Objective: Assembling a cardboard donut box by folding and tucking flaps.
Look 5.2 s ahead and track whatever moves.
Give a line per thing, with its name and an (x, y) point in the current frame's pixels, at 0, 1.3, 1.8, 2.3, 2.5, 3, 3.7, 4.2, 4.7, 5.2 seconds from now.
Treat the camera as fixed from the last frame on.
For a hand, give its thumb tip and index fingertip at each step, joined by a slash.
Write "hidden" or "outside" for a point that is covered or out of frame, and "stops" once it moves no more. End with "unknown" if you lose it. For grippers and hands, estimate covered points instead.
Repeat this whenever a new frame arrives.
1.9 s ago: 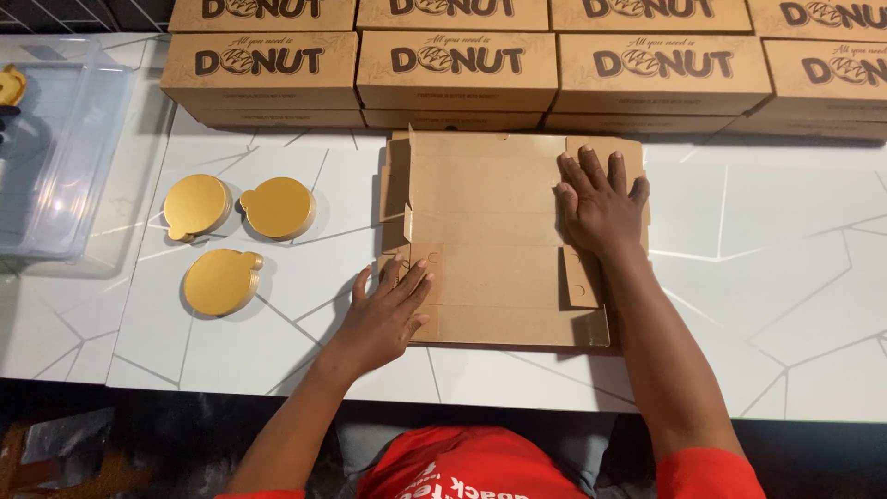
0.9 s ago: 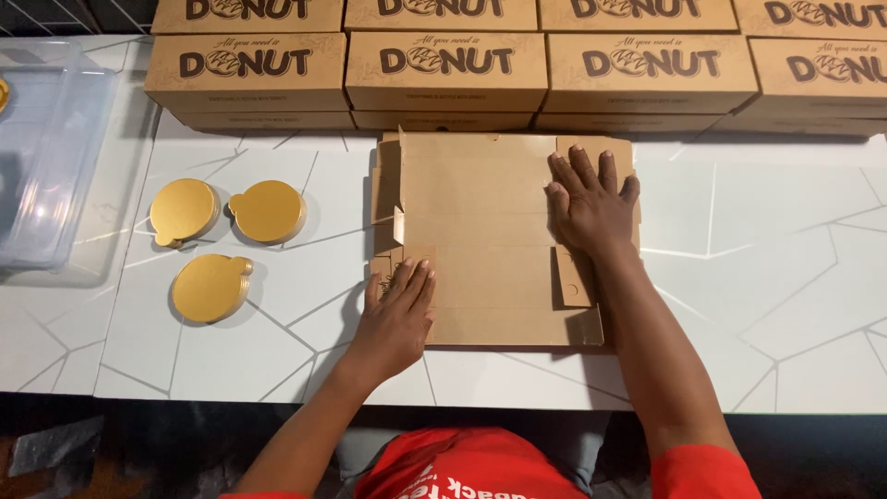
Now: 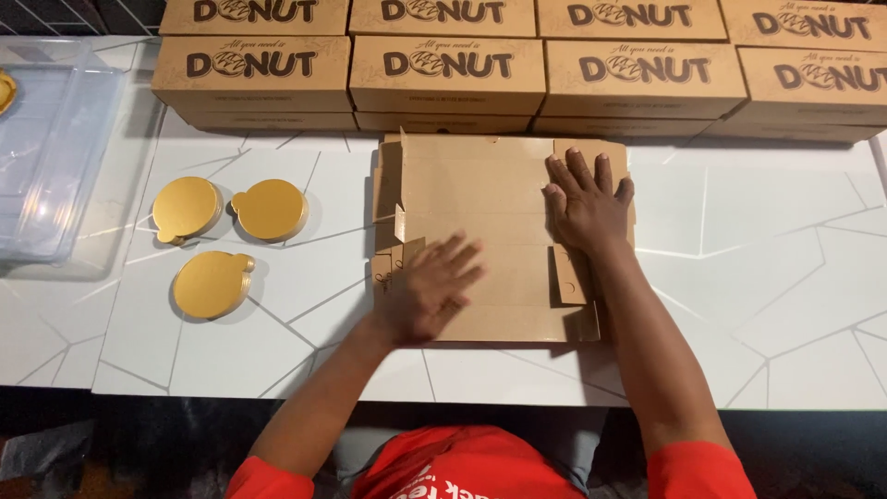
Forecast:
left hand: (471, 300)/(486, 271) (420, 180)/(421, 156) (422, 183)/(419, 153) (425, 183)/(421, 156) (423, 182)/(420, 155) (422, 180)/(422, 157) (424, 178)/(425, 162) stops

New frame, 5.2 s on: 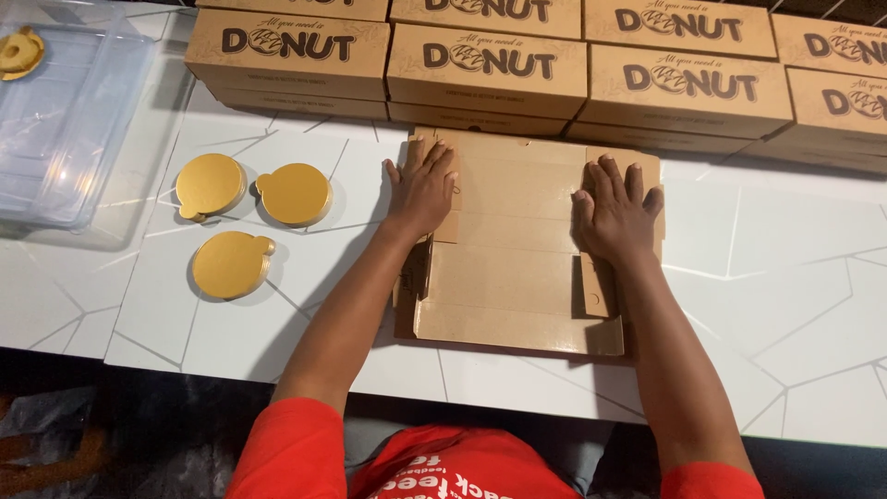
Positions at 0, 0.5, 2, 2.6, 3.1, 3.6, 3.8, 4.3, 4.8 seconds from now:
left hand: (452, 172)/(450, 153) (442, 176)/(449, 159) (423, 340)/(411, 300) (427, 280)/(413, 265) (402, 307)/(412, 293) (397, 300)/(408, 267) (415, 325)/(416, 277) (415, 305)/(408, 254) (415, 300)/(420, 267)
right hand: (582, 192)/(595, 166) (581, 190)/(595, 168) (620, 364)/(613, 304) (611, 292)/(622, 278) (650, 325)/(624, 313) (628, 319)/(635, 284) (633, 336)/(639, 286) (641, 304)/(637, 280) (497, 321)/(489, 299)

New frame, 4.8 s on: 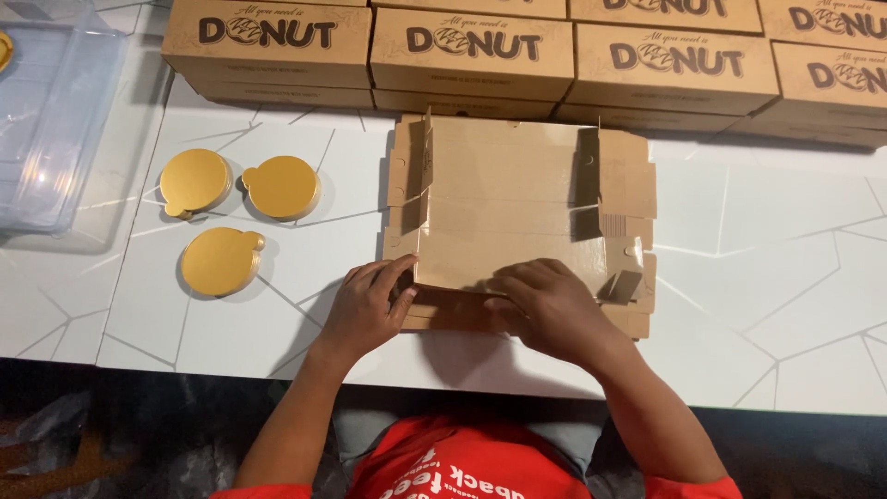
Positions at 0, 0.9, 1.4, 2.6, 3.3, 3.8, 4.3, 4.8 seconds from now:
left hand: (413, 291)/(416, 258) (395, 269)/(389, 240) (402, 268)/(396, 244) (408, 274)/(403, 251) (405, 272)/(404, 251) (403, 272)/(401, 250) (410, 270)/(403, 249) (403, 270)/(405, 242)
right hand: (495, 309)/(487, 287) (440, 307)/(435, 289) (429, 289)/(425, 277) (431, 288)/(427, 269) (442, 262)/(421, 257) (443, 257)/(418, 257) (446, 253)/(416, 253) (442, 253)/(420, 246)

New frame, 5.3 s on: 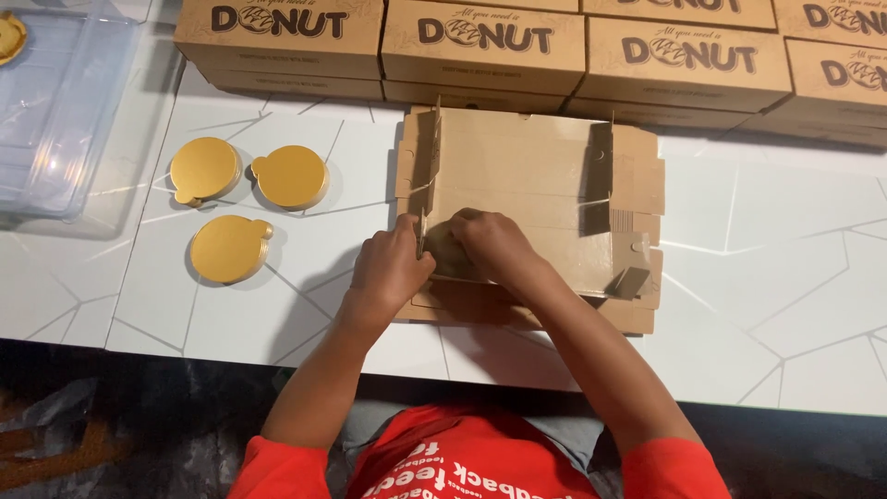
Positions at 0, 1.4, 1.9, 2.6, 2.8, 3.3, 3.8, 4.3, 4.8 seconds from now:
brown cardboard donut box: (520, 209) (523, 201) (523, 201) (536, 235) stops
left hand: (423, 256)/(411, 225) (432, 159)/(419, 129) (436, 200)/(427, 132) (417, 216)/(430, 178) (421, 216)/(426, 173) (420, 213)/(409, 183) (424, 209)/(412, 200) (424, 205)/(410, 196) (425, 214)/(405, 194)
right hand: (466, 242)/(454, 236) (517, 263)/(510, 254) (519, 265)/(514, 256) (465, 255)/(469, 246) (441, 231)/(448, 233) (423, 229)/(434, 208) (432, 234)/(441, 226) (433, 229)/(442, 230) (434, 225)/(443, 214)

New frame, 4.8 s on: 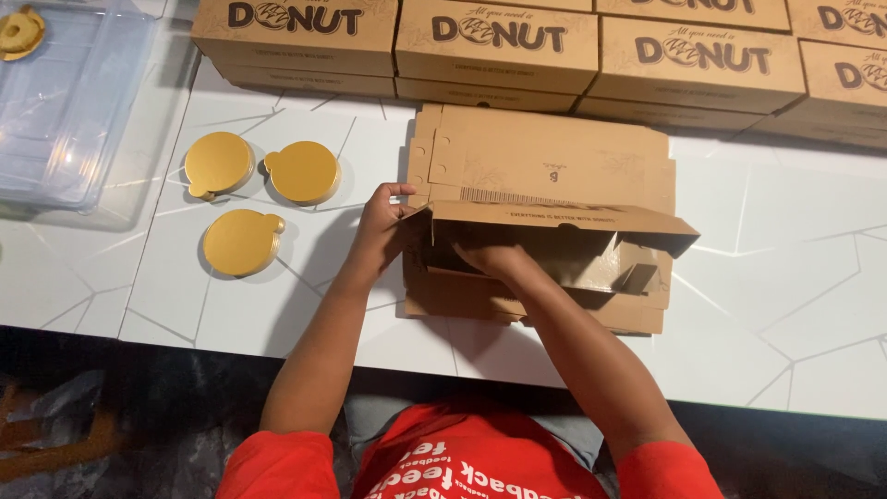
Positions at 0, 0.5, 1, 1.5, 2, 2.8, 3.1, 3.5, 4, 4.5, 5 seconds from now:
brown cardboard donut box: (545, 240) (545, 239) (538, 226) (533, 217) (532, 215) (534, 239) (534, 241) (523, 244) (498, 237) (501, 237) (496, 218)
left hand: (435, 213)/(415, 192) (436, 211)/(412, 193) (435, 214)/(417, 194) (426, 215)/(412, 196) (423, 219)/(402, 189) (421, 271)/(426, 267) (418, 273)/(426, 265) (411, 272)/(419, 258) (489, 296)/(480, 272) (531, 283)/(511, 285) (527, 255)/(526, 250)
right hand: (444, 224)/(453, 213) (428, 221)/(443, 225) (427, 230)/(442, 218) (452, 236)/(449, 221) (482, 278)/(477, 262) (496, 305)/(514, 283) (499, 289)/(520, 276) (536, 299)/(554, 275) (554, 288)/(568, 292) (576, 276)/(577, 272) (610, 193)/(608, 186)

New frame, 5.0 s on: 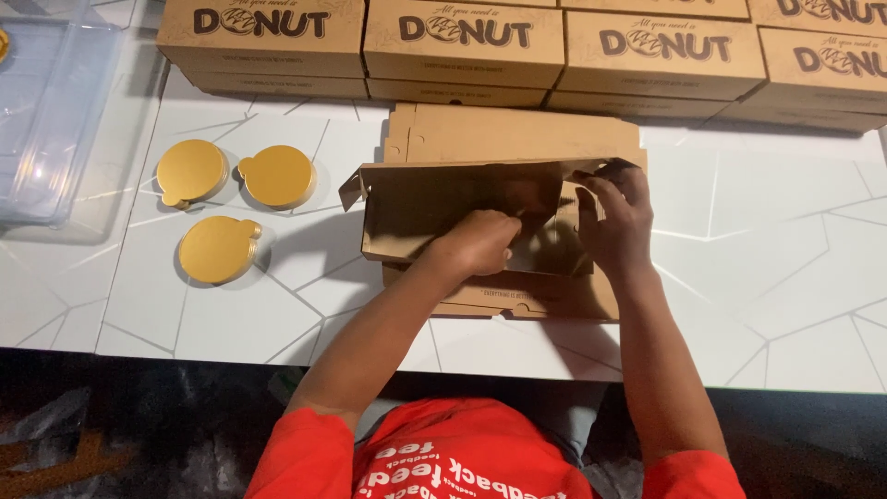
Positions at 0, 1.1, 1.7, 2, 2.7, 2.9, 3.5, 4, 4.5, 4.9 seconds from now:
brown cardboard donut box: (474, 215) (471, 187) (467, 185) (466, 186) (465, 189) (466, 189) (465, 193) (462, 202) stops
left hand: (507, 250)/(506, 246) (543, 198)/(536, 184) (539, 198)/(539, 194) (538, 198)/(540, 194) (537, 209)/(537, 223) (538, 215)/(540, 223) (543, 220)/(547, 223) (546, 231)/(537, 231) (543, 223)/(536, 215) (544, 220)/(534, 217)
right hand: (583, 184)/(580, 178) (592, 192)/(590, 165) (588, 229)/(586, 200) (592, 221)/(593, 207) (572, 214)/(567, 224) (565, 210)/(567, 228) (561, 205)/(567, 226) (564, 216)/(560, 222) stops

